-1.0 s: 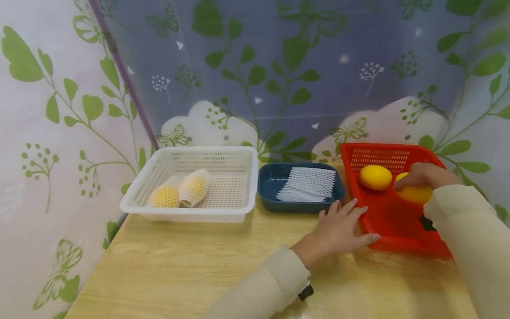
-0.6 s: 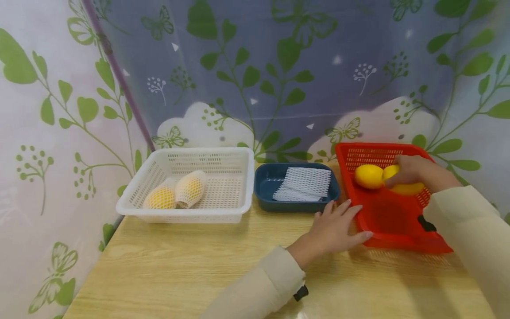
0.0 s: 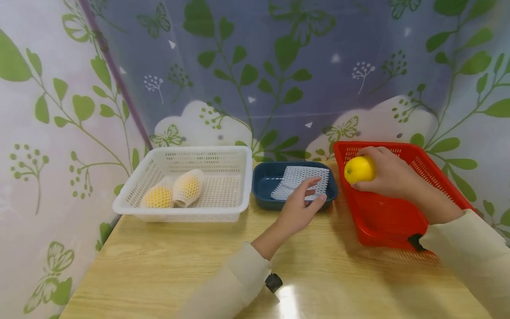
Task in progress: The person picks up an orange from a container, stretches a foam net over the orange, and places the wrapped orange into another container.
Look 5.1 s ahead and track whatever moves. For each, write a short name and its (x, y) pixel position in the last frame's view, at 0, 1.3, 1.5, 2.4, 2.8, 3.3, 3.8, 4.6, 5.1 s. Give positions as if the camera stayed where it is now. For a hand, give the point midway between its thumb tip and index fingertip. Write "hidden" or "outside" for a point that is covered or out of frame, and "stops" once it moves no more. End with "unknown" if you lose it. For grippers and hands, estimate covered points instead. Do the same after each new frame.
orange: (361, 171) (294, 231) (292, 240) (289, 251) stops
left hand: (321, 186) (294, 223) (292, 232) (289, 243) stops
right hand: (350, 170) (291, 220) (289, 226) (286, 239) (285, 240) (287, 240) (293, 203) (304, 178) (305, 182)

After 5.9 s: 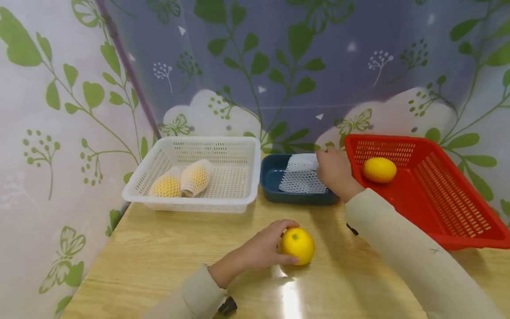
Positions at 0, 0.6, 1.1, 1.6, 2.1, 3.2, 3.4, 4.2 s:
white foam net sleeve: (306, 163) (308, 157) (305, 171) (301, 186) (308, 203) (298, 217) (304, 219) (300, 239)
left hand: (296, 238) (297, 236) (279, 191) (275, 187) (275, 187) (283, 205) (283, 205) (282, 230)
right hand: (318, 162) (324, 157) (323, 169) (315, 185) (324, 160) (307, 204) (305, 205) (309, 226)

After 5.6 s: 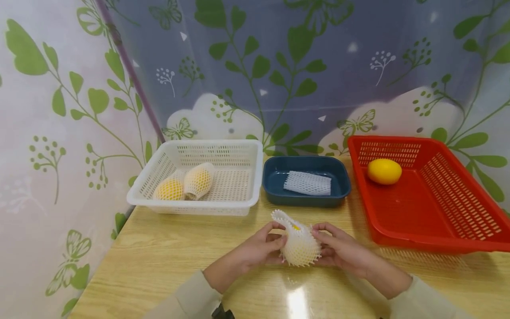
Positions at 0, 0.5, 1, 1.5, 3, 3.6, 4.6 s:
orange: (300, 247) (300, 215) (297, 192) (294, 192) (294, 187) (291, 187) (294, 184)
white foam net sleeve: (299, 241) (297, 207) (295, 185) (293, 184) (292, 185) (296, 183) (294, 181)
left hand: (286, 229) (284, 198) (280, 177) (277, 177) stops
right hand: (308, 227) (305, 194) (303, 175) stops

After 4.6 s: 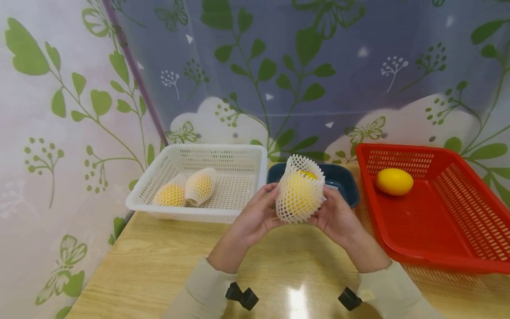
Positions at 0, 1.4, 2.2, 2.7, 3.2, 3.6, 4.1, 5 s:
orange: (301, 193) (302, 193) (293, 194) (292, 198) (295, 202) (296, 206) (302, 216) (302, 218)
white foam net sleeve: (300, 190) (304, 192) (295, 191) (294, 197) (295, 200) (296, 203) (302, 213) (302, 214)
left hand: (279, 185) (280, 180) (287, 190) (287, 191) (284, 189) (284, 191) (292, 202) (292, 204)
right hand: (310, 182) (313, 183) (305, 184) (306, 188) (307, 190) (305, 194) (307, 203) (307, 201)

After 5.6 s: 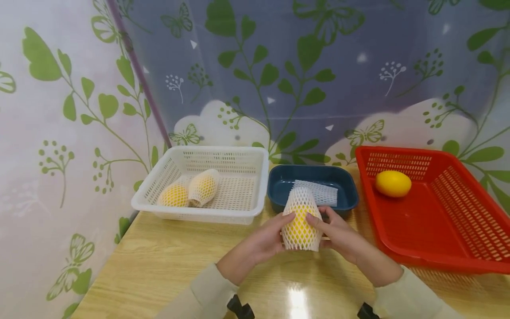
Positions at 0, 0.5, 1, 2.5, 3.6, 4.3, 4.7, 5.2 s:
orange: (301, 225) (274, 198) (233, 181) (228, 194) (224, 196) stops
white foam net sleeve: (301, 221) (274, 194) (233, 177) (231, 193) (228, 196) stops
left hand: (296, 209) (274, 190) (235, 173) (238, 184) (248, 166) (322, 188) (359, 202) (371, 216)
right hand: (305, 209) (302, 189) (266, 187) (251, 195) (277, 185) (361, 177) (379, 164) (373, 166)

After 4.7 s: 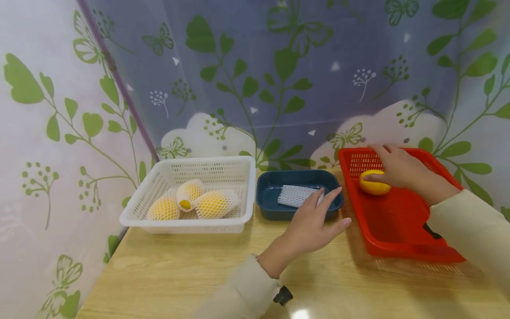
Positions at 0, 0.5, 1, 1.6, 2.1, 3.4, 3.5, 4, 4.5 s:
orange: (375, 183) (375, 183) (371, 182) (369, 181) (369, 181) (359, 170) (356, 169) (321, 192) (293, 220)
left hand: (340, 201) (353, 214) (358, 218) (365, 228) (366, 229) (334, 205) (326, 200) (304, 192) (290, 206)
right hand: (358, 164) (354, 167) (360, 178) (358, 181) (359, 181) (353, 171) (351, 171) (322, 188) (298, 212)

